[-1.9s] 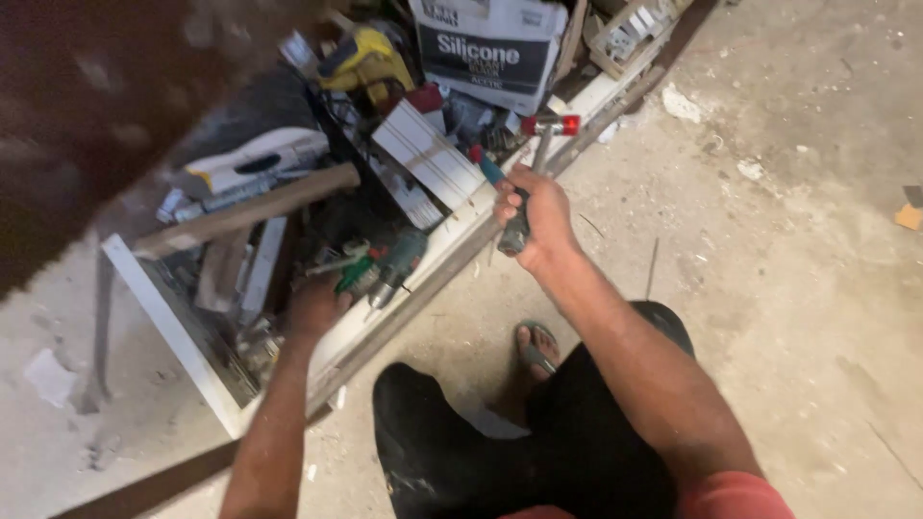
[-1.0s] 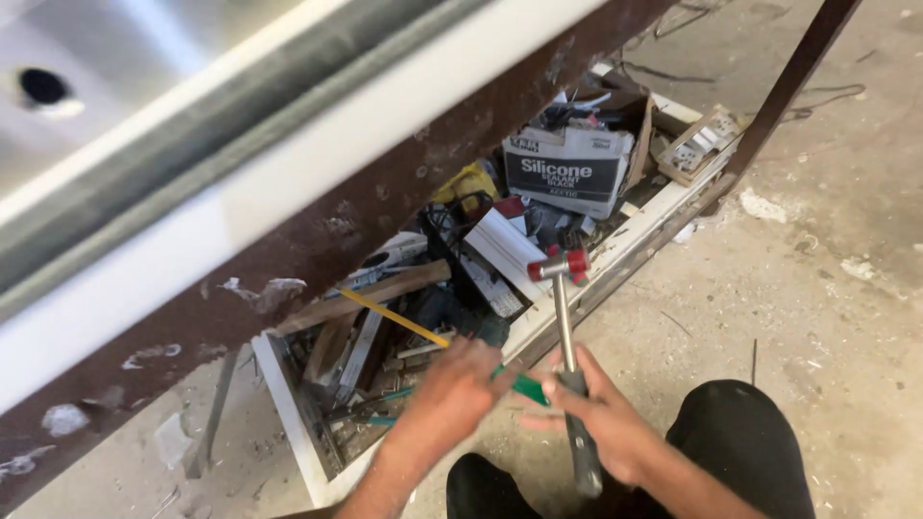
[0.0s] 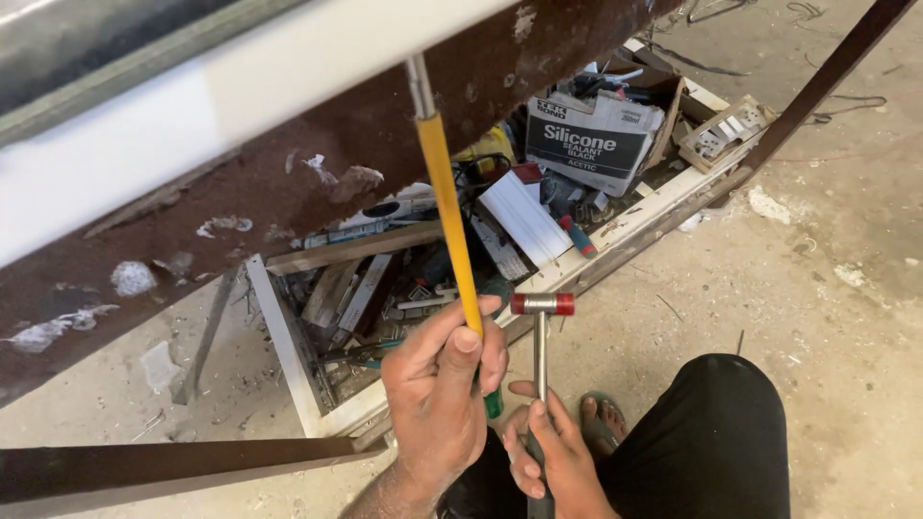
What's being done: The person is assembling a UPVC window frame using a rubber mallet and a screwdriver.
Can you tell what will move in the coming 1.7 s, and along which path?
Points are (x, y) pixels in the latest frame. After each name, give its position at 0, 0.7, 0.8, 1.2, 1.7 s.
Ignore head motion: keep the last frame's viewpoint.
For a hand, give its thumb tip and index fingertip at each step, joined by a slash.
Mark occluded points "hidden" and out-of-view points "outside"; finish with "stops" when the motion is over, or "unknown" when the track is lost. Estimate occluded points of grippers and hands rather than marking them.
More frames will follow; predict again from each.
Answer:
red-tipped mallet with steel shaft: (541, 404) (537, 467) (543, 462) (538, 476) (534, 466)
yellow screwdriver with green handle: (461, 267) (454, 224) (462, 243) (454, 225) (449, 218)
left hand: (464, 331)/(490, 300) (463, 293)/(483, 272) (468, 300)/(487, 284) (467, 284)/(483, 262) (469, 288)/(486, 266)
right hand: (534, 397)/(512, 394) (528, 458)/(522, 453) (536, 469)/(531, 467) (537, 488)/(536, 490) (536, 475)/(532, 473)

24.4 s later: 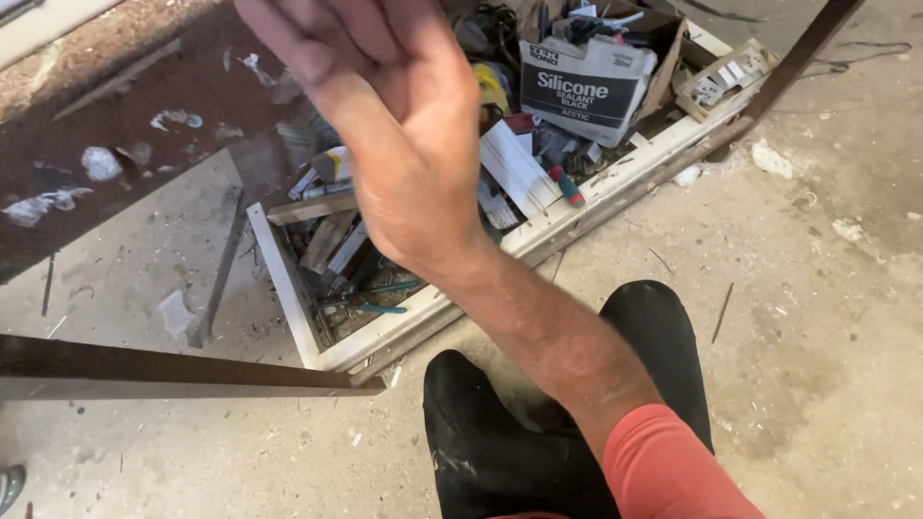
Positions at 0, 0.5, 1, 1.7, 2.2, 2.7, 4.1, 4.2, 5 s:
right hand: (317, 66)/outside (437, 365)/(391, 369) (446, 419)/(420, 417) (872, 270)/(695, 238) unknown

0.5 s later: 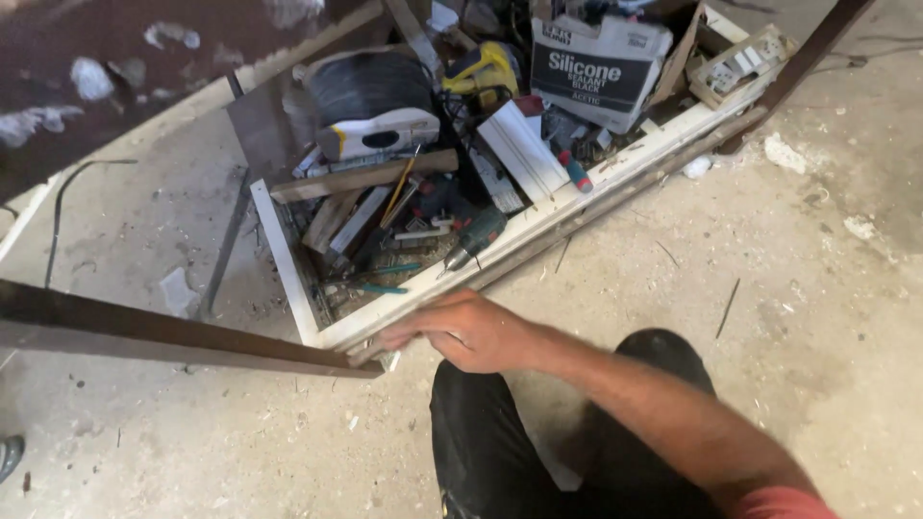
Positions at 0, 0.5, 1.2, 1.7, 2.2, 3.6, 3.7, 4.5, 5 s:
right hand: (431, 341)/(383, 343) (440, 400)/(413, 398) unknown

